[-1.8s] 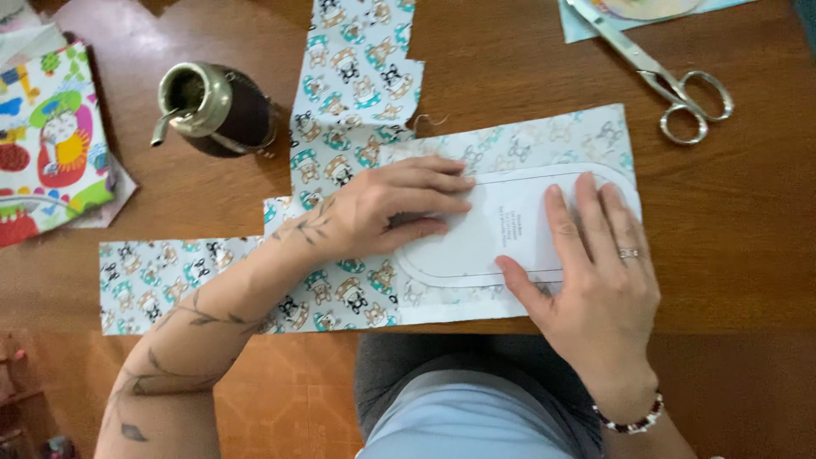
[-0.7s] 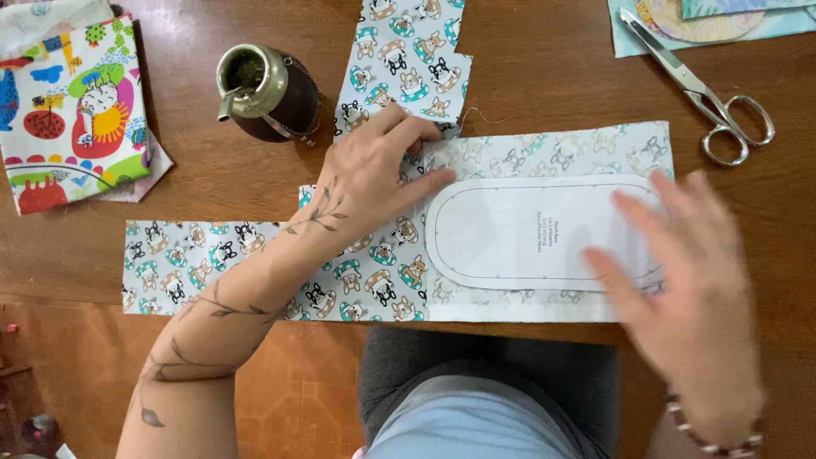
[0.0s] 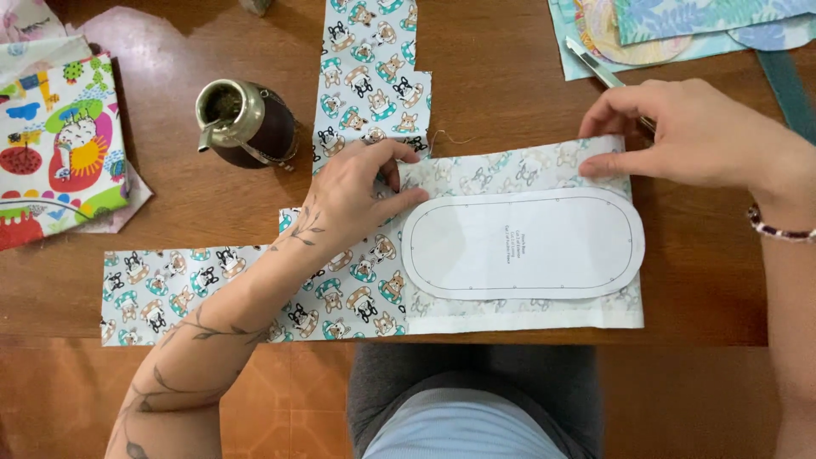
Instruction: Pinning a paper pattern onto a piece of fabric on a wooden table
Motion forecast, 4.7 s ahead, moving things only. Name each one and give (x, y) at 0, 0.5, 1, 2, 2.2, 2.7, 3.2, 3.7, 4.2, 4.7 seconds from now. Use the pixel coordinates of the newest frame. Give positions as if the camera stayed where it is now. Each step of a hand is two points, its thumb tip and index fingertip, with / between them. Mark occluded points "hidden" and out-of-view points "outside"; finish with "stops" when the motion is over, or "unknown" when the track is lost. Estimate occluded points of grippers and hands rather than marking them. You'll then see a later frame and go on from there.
white oval paper pattern: (522, 244) (522, 244) (522, 244) (522, 244) (522, 244) (522, 244) (520, 258) (513, 257) (516, 260) (523, 257)
left hand: (423, 194)/(413, 165) (424, 196)/(415, 157) (420, 194)/(413, 157) (421, 199)/(423, 178) (423, 197)/(425, 187) (422, 203)/(425, 193) (600, 265)/(606, 260) (593, 300)/(643, 267) (578, 353)/(649, 304) (597, 314)/(636, 254)
right hand: (587, 174)/(586, 148) (595, 194)/(598, 167) (588, 191)/(595, 163) (585, 188)/(597, 179) (616, 196)/(603, 177) (635, 237)/(606, 177) (618, 320)/(606, 175) (619, 340)/(613, 172) (615, 329)/(616, 162) (611, 324)/(621, 170)

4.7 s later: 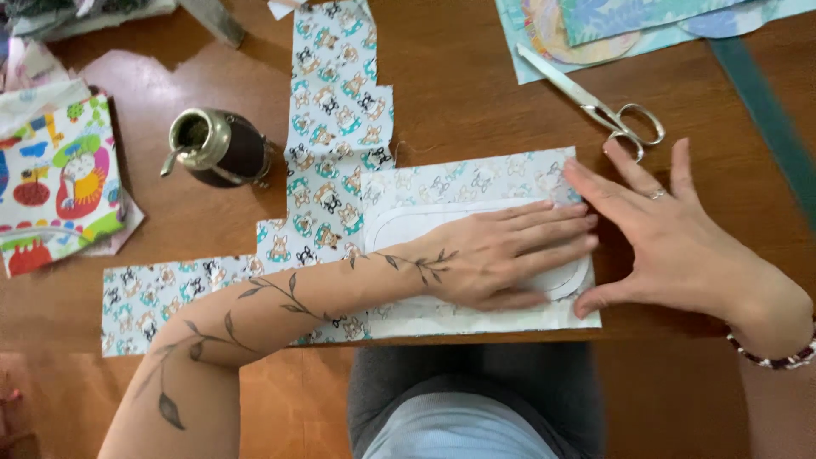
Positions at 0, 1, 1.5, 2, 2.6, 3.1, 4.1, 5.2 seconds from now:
white oval paper pattern: (482, 252) (478, 252) (480, 253) (494, 250) (505, 248) (509, 241) (490, 247) (499, 245)
left hand: (549, 305)/(582, 242) (539, 309)/(563, 265) (540, 308)/(562, 266) (531, 312)/(559, 270) (503, 283)/(498, 231) (496, 284)/(478, 222) (446, 288)/(461, 240) (457, 272)/(459, 249)
right hand: (574, 316)/(569, 162) (579, 310)/(556, 201) (580, 307)/(555, 205) (580, 299)/(562, 206) (573, 255)/(544, 224) (553, 260)/(547, 219) (563, 269)/(548, 220) (555, 253)/(558, 224)

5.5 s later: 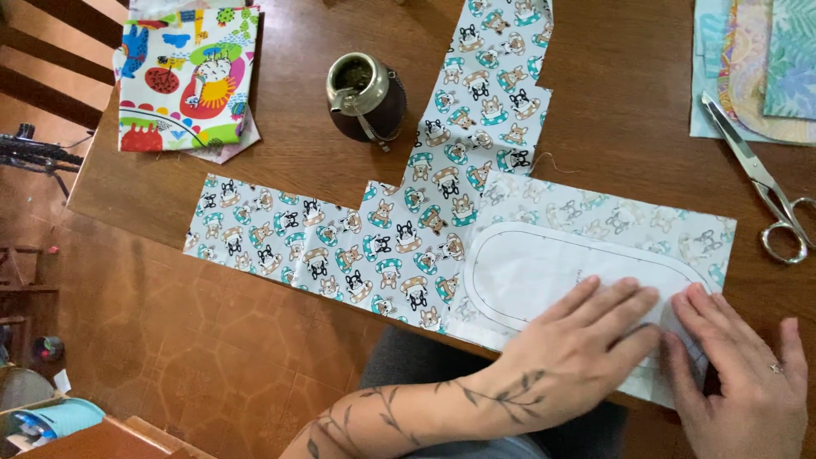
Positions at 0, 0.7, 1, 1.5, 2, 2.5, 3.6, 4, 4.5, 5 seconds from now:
white oval paper pattern: (587, 288) (589, 294) (590, 295) (589, 296) (588, 300) (588, 300) (700, 61) (470, 106) (491, 66) (489, 62)
left hand: (626, 355)/(651, 334) (610, 420)/(664, 310) (622, 425)/(656, 305) (522, 343)/(543, 278) (519, 343)/(538, 283) (519, 347)/(539, 284) (522, 351)/(536, 266) (541, 343)/(532, 266) (537, 336)/(533, 263) (578, 356)/(575, 270)
right hand: (672, 331)/(678, 301) (681, 335)/(681, 300) (669, 344)/(679, 302) (647, 359)/(664, 311) (637, 369)/(661, 321) (636, 372)/(660, 331) (684, 76)/(704, 39) (481, 120)/(498, 87) (438, 117)/(457, 56) (443, 95)/(454, 45)

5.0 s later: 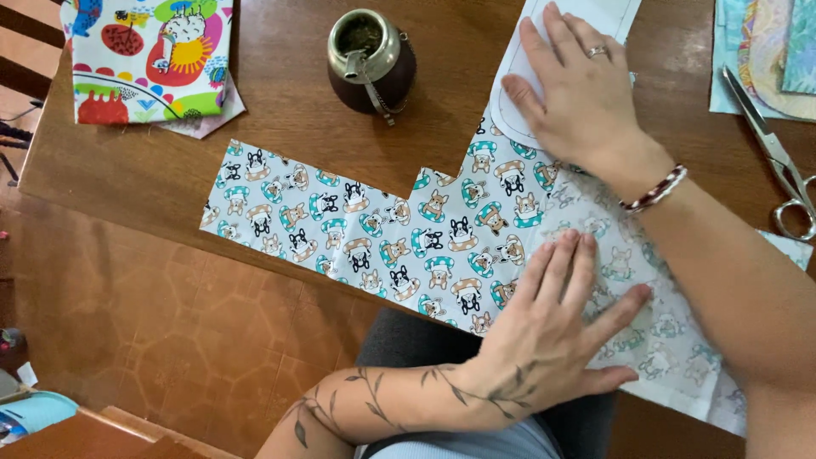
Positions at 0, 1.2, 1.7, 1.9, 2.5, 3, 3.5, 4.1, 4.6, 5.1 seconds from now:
white oval paper pattern: (566, 48) (557, 106) (487, 228) (478, 231) (484, 229) (491, 227) (440, 286) (687, 306) (673, 312) (667, 328)
left hand: (636, 376)/(648, 288) (658, 405)/(644, 294) (652, 361)/(649, 277) (653, 350)/(645, 268) (536, 262)/(525, 214) (520, 264)/(506, 219) (638, 374)/(605, 280) (631, 389)/(632, 297) (574, 362)/(589, 219) (573, 312)/(593, 276)
right hand: (509, 79)/(524, 24) (525, 161)/(494, 144) (442, 290)/(418, 258) (436, 290)/(411, 254) (455, 308)/(438, 254) (455, 285)/(518, 223) (487, 299)/(447, 288) (644, 330)/(624, 314) (630, 349)/(613, 331) (619, 372)/(626, 355)

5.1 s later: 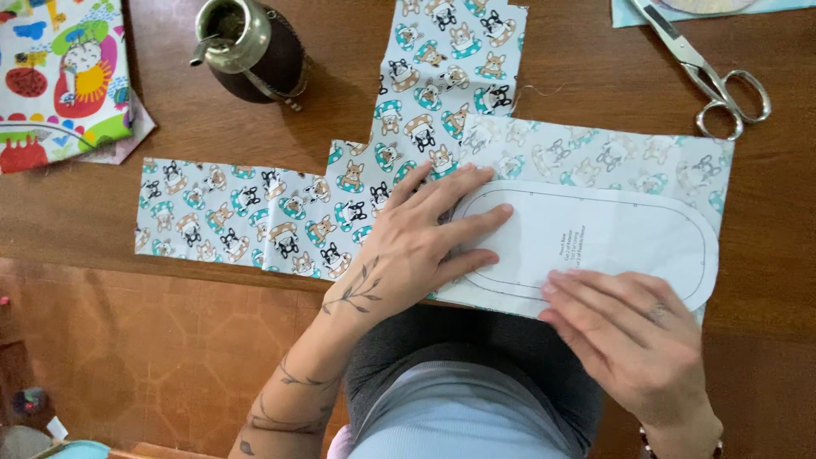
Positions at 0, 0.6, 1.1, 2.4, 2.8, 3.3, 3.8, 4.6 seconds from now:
left hand: (494, 253)/(508, 213) (493, 241)/(508, 203) (492, 244)/(508, 207) (571, 300)/(599, 263) (576, 297)/(601, 262) (576, 303)/(600, 260) (576, 306)/(597, 260) (590, 319)/(621, 261)
right hand: (546, 303)/(548, 285) (605, 279)/(603, 241) (618, 298)/(619, 244) (620, 221)/(624, 179) (618, 221)/(627, 181) (617, 216)/(630, 177) (616, 215)/(629, 176) (616, 218)/(633, 170)

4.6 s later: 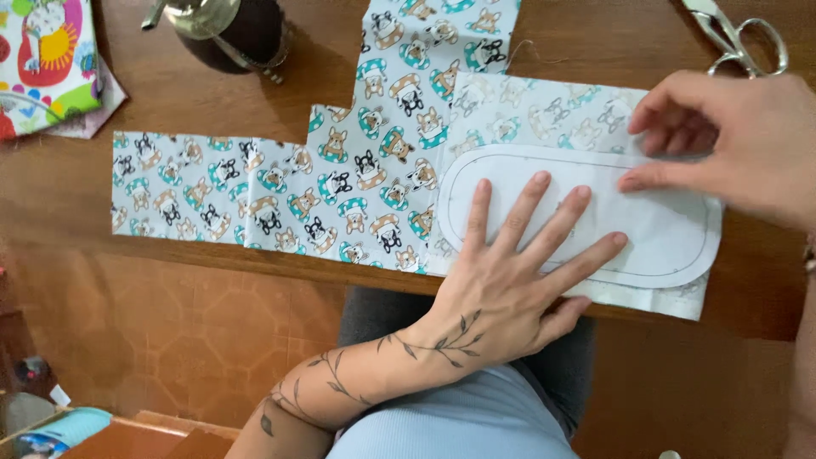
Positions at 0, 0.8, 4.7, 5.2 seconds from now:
white oval paper pattern: (579, 215) (627, 217) (218, 191) (218, 191)
mate gourd with metal straw: (229, 28) (229, 28) (165, 83) (140, 7)
left hand: (589, 297)/(622, 235) (569, 336)/(628, 244) unknown
right hand: (618, 190)/(637, 137) (567, 313)/(667, 223) (192, 168)/(130, 18) (168, 81)/outside

